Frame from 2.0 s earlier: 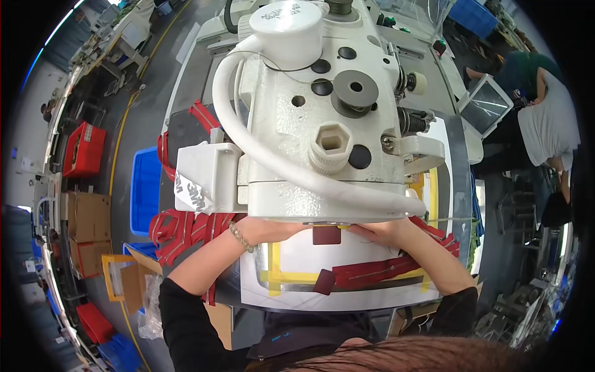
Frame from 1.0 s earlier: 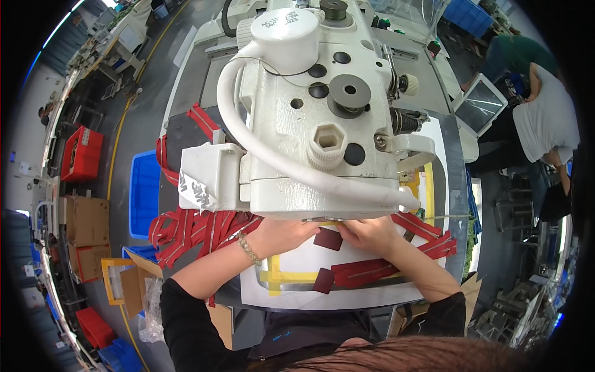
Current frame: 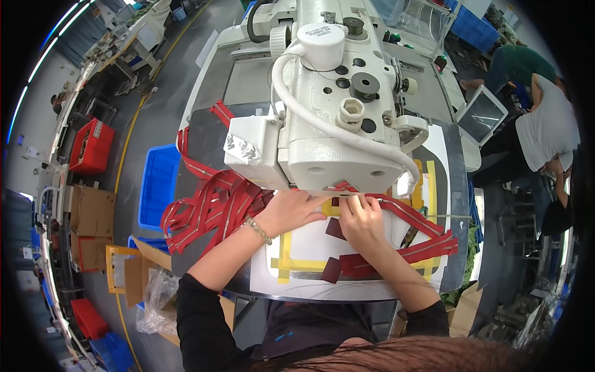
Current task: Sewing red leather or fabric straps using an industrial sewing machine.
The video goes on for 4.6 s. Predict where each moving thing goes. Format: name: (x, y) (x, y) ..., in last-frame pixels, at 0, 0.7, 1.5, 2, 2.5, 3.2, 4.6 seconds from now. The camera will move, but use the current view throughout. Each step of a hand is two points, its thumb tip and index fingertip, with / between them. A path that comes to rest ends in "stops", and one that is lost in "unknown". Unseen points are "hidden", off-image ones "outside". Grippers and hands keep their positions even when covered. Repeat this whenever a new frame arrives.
left hand: (322, 218)/(326, 194) (324, 222)/(329, 203) (325, 220)/(332, 203) (323, 227)/(326, 199) (323, 235)/(322, 200) (318, 215)/(331, 201) (317, 214)/(332, 202)

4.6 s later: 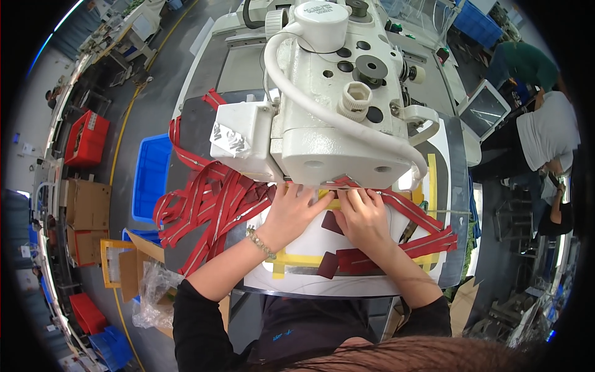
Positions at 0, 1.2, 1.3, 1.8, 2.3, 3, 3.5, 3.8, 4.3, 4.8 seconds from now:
red zipper with leather end tab: (404, 206) (404, 204) (405, 204) (403, 204) (405, 198) (411, 194) (405, 202) (406, 203) (422, 213) (410, 214)
left hand: (314, 207)/(329, 194) (312, 203)/(330, 191) (312, 203)/(330, 191) (312, 202)/(329, 190) (301, 195)/(299, 180) (317, 199)/(319, 157) (321, 208)/(316, 178) (320, 211)/(312, 176) (326, 215)/(306, 183) (329, 214)/(308, 201)
right hand: (339, 211)/(343, 189) (337, 208)/(341, 188) (337, 208)/(341, 189) (339, 206)/(343, 197) (337, 204)/(342, 195) (344, 199)/(348, 188) (346, 210)/(351, 202) (347, 211)/(354, 201) (360, 172)/(368, 154) (351, 186)/(356, 191)

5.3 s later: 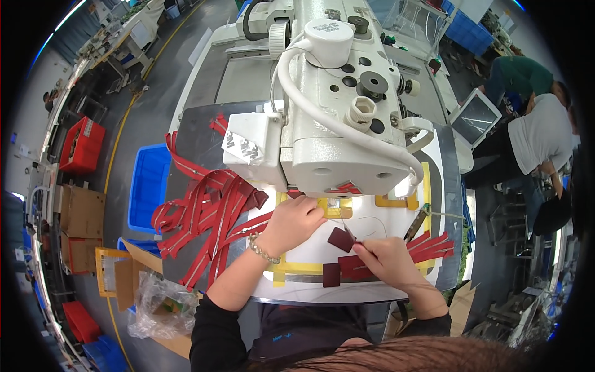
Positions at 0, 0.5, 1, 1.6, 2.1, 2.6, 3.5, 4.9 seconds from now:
red zipper with leather end tab: (416, 244) (348, 305) (328, 287) (323, 278) (329, 279) (334, 279) (330, 282) (285, 263)
left hand: (324, 221)/(316, 216) (336, 222)/(325, 207) (316, 255)/(330, 236) (322, 260)/(335, 230) (324, 264)/(339, 228) (326, 263)/(338, 223) (328, 259)/(339, 219) (292, 222)/(287, 202)
right hand: (355, 248)/(369, 255) (342, 285)/(326, 272) (330, 276)/(318, 247) (334, 261)/(332, 249) (340, 260)/(343, 263) (355, 246)/(347, 255) (337, 262)/(344, 264) (341, 251)/(351, 235)

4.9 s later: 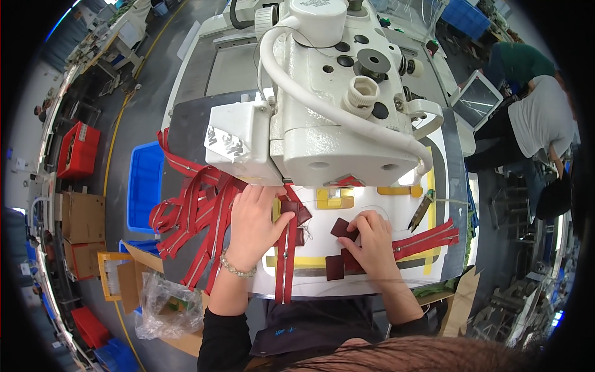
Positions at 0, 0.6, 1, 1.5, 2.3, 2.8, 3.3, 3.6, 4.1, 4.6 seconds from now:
red zipper with leather end tab: (285, 259) (288, 283) stops
dark red leather patch: (343, 229) (330, 235) (339, 235) (336, 236) (333, 222) (330, 216) (328, 217) (329, 217) (331, 218) (336, 227)
left hand: (291, 215)/(284, 194) (322, 236)/(328, 220) (320, 243)/(336, 232) (326, 246)/(326, 240) (327, 229)/(326, 226) (326, 221)/(321, 218) (325, 220)/(318, 218) (327, 220)/(316, 219) (328, 220)/(319, 219) (324, 230)/(322, 228)
right hand: (344, 241)/(353, 224) (343, 238)/(342, 228) (348, 221)/(337, 213) (337, 240)/(343, 239) (334, 233)/(335, 223) (331, 231)/(331, 218) (328, 230)/(328, 216) (329, 229)/(329, 217) (331, 228)/(331, 220) (338, 233)/(337, 229)

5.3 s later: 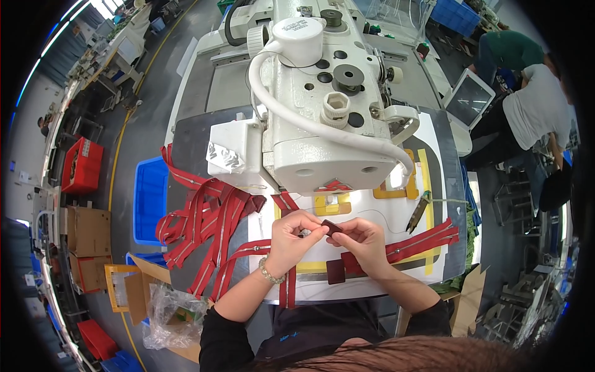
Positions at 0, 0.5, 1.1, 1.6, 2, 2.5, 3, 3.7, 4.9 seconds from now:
dark red leather patch: (331, 228) (337, 247) (340, 255) (339, 243) (334, 231) (331, 233) (331, 234) (331, 199) (336, 202)
left hand: (324, 231)/(320, 230) (335, 250)/(326, 247) (343, 261)/(330, 261) (339, 248)/(325, 250) (333, 240)/(323, 244) (330, 235)/(322, 239) (330, 235)/(319, 242) (333, 233)/(330, 216) (331, 234)/(330, 204)
right hand: (335, 235)/(333, 229) (341, 252)/(344, 247) (345, 258)/(345, 254) (343, 248)/(348, 250) (337, 237)/(339, 242) (333, 240)/(336, 244) (331, 240)/(333, 245) (332, 194)/(339, 206) (360, 215)/(343, 203)

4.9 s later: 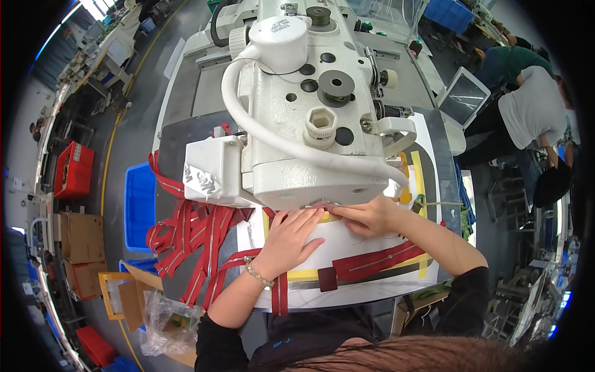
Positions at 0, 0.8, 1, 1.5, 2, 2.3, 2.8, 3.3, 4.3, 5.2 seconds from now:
red zipper strip: hidden hidden hidden hidden (385, 257) (385, 257) (381, 256) (372, 233) (360, 196) (372, 197)
left hand: (321, 241)/(320, 210) (317, 236)/(315, 211) (315, 234)/(318, 210) (310, 231)/(315, 216) (339, 271)/(346, 256) (347, 278)/(348, 265) (344, 270)/(350, 263) (327, 239)/(326, 229) (333, 250)/(335, 229) (342, 247)/(338, 214)
right hand: (351, 220)/(333, 209) (345, 224)/(333, 212) (344, 224)/(331, 208) (339, 222)/(326, 207) (392, 257)/(392, 246) (399, 260)/(401, 250) (396, 257)/(398, 253) (395, 233)/(395, 227) (384, 192)/(378, 188) (418, 189)/(420, 165)

